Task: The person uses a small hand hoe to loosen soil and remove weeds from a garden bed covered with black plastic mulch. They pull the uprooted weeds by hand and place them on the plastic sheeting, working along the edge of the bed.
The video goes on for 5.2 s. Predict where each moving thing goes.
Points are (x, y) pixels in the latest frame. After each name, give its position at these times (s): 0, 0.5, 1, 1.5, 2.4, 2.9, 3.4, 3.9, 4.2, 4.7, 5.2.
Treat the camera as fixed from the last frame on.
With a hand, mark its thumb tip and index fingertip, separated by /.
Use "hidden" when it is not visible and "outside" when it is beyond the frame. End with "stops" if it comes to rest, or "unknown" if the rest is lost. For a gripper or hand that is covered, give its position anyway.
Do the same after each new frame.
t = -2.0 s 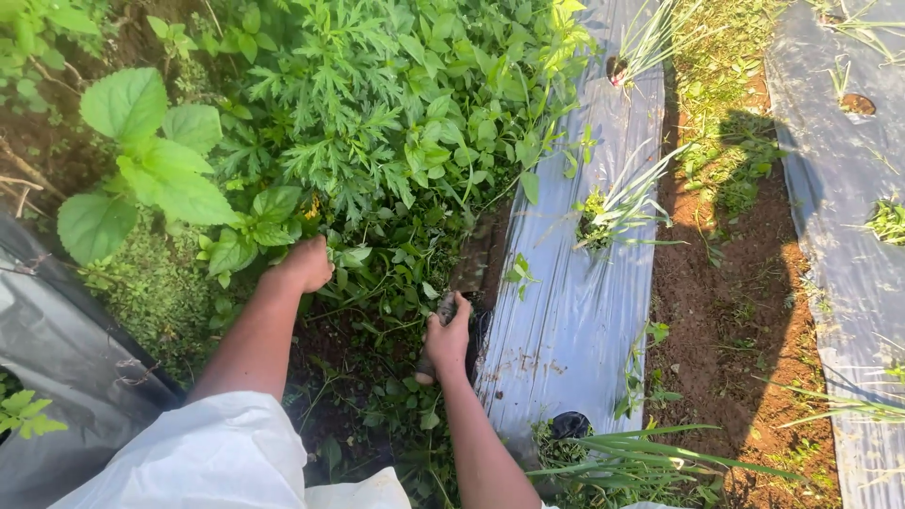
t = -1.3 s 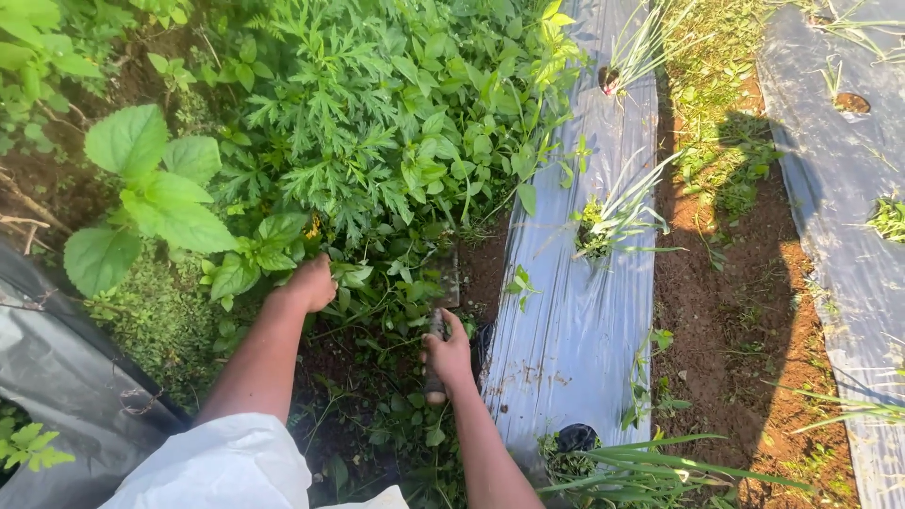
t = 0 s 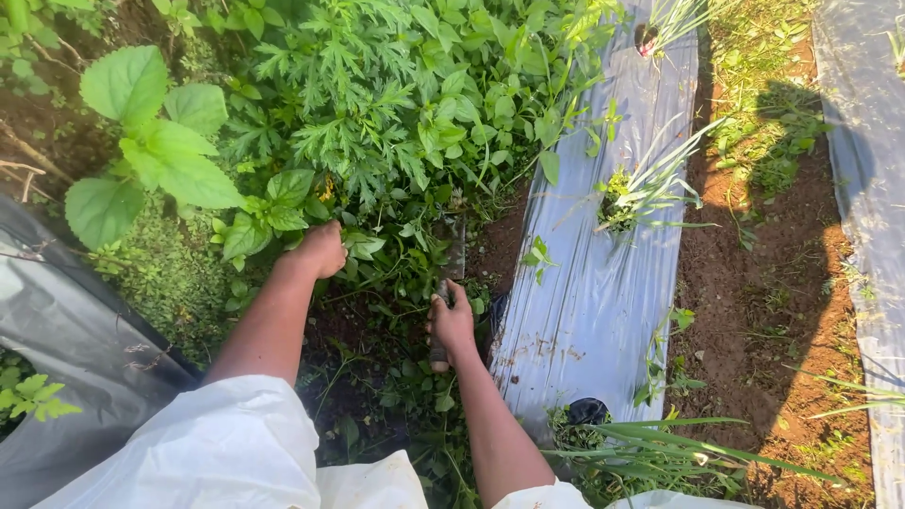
small hand hoe with wooden handle: (448, 287) (433, 291) (433, 294) (427, 298) (398, 304) (399, 304) (394, 303) (394, 294) (396, 300) (417, 312) (417, 307)
left hand: (343, 257)/(333, 235) (330, 245)/(310, 206) (333, 239)/(315, 223) (318, 264)/(322, 241) (324, 263)/(316, 266) (328, 268)/(319, 280) (327, 268)/(320, 265) (329, 289)/(316, 286) (339, 270)/(316, 254) (330, 267)/(324, 263) (333, 261)/(300, 246)
right hand: (440, 295)/(450, 282) (416, 306)/(427, 288) (420, 306)/(431, 290) (410, 310)/(423, 293) (393, 310)/(402, 302) (394, 306)/(405, 300) (390, 308)/(397, 304) (385, 301)/(392, 293) (389, 304)/(399, 296) (414, 310)/(427, 306) (410, 310)/(416, 304)

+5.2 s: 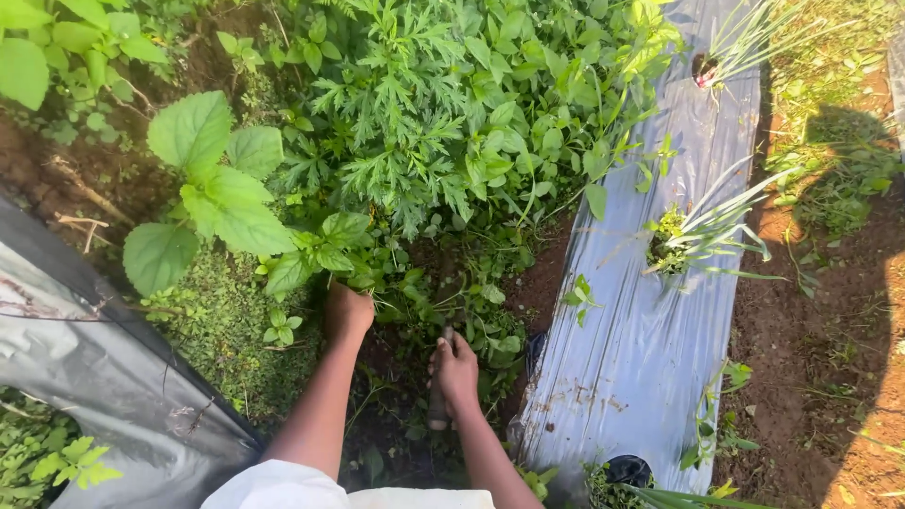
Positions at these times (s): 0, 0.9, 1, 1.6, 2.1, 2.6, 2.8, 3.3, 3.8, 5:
small hand hoe with wooden handle: (447, 338) (415, 331) (424, 328) (422, 343) (418, 349) (423, 345) (412, 347) (408, 357) (404, 359) (407, 372)
bunch of leafy green weeds: (320, 250) (335, 235) (358, 250) (421, 280) (422, 280) (423, 283) (417, 281) (422, 282) stops
left hand: (367, 286)/(334, 269) (368, 265)/(340, 252) (376, 268)/(360, 254) (411, 306)/(409, 315) (408, 303)/(409, 316) (409, 303)/(406, 323) (410, 306)/(406, 328) (409, 304)/(408, 317) (412, 309)/(408, 322) (419, 304)/(409, 328)
right hand: (441, 341)/(446, 334) (411, 334)/(415, 330) (415, 333)/(418, 331) (414, 341)/(407, 349) (410, 343)/(404, 350) (419, 340)/(420, 334) (405, 341)/(403, 339) (399, 348)/(397, 347) (398, 349)/(390, 354) (395, 371)/(386, 381)

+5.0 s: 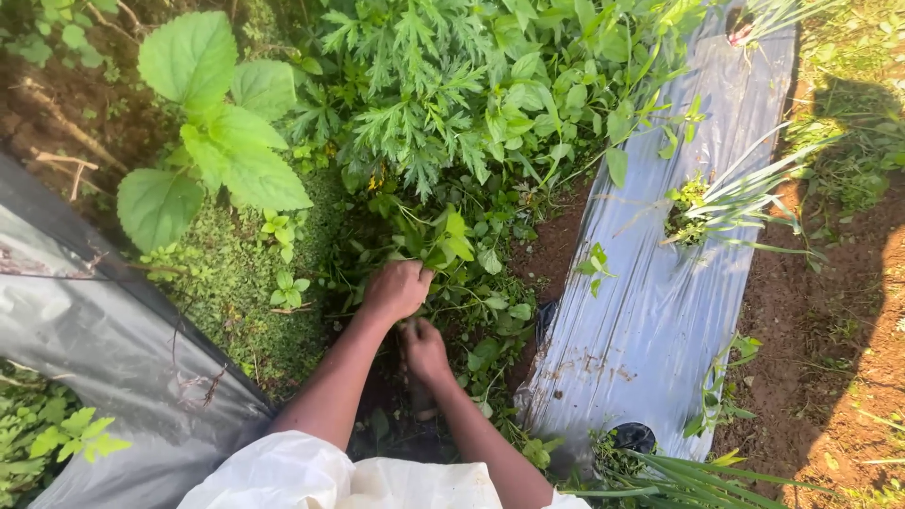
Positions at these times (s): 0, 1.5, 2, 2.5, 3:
small hand hoe with wooden handle: (413, 334) (404, 339) (506, 285) (501, 296) (462, 314)
bunch of leafy green weeds: (437, 242) (354, 214) (364, 223) (377, 254) (370, 250)
left hand: (427, 266)/(416, 290) (377, 226)/(381, 229) (393, 237)/(387, 244) (418, 245)/(403, 257) (409, 251)/(404, 261)
right hand: (402, 333)/(392, 342) (399, 339)/(394, 342) (495, 288)/(487, 289) (480, 299)/(500, 301) (443, 314)/(451, 319)

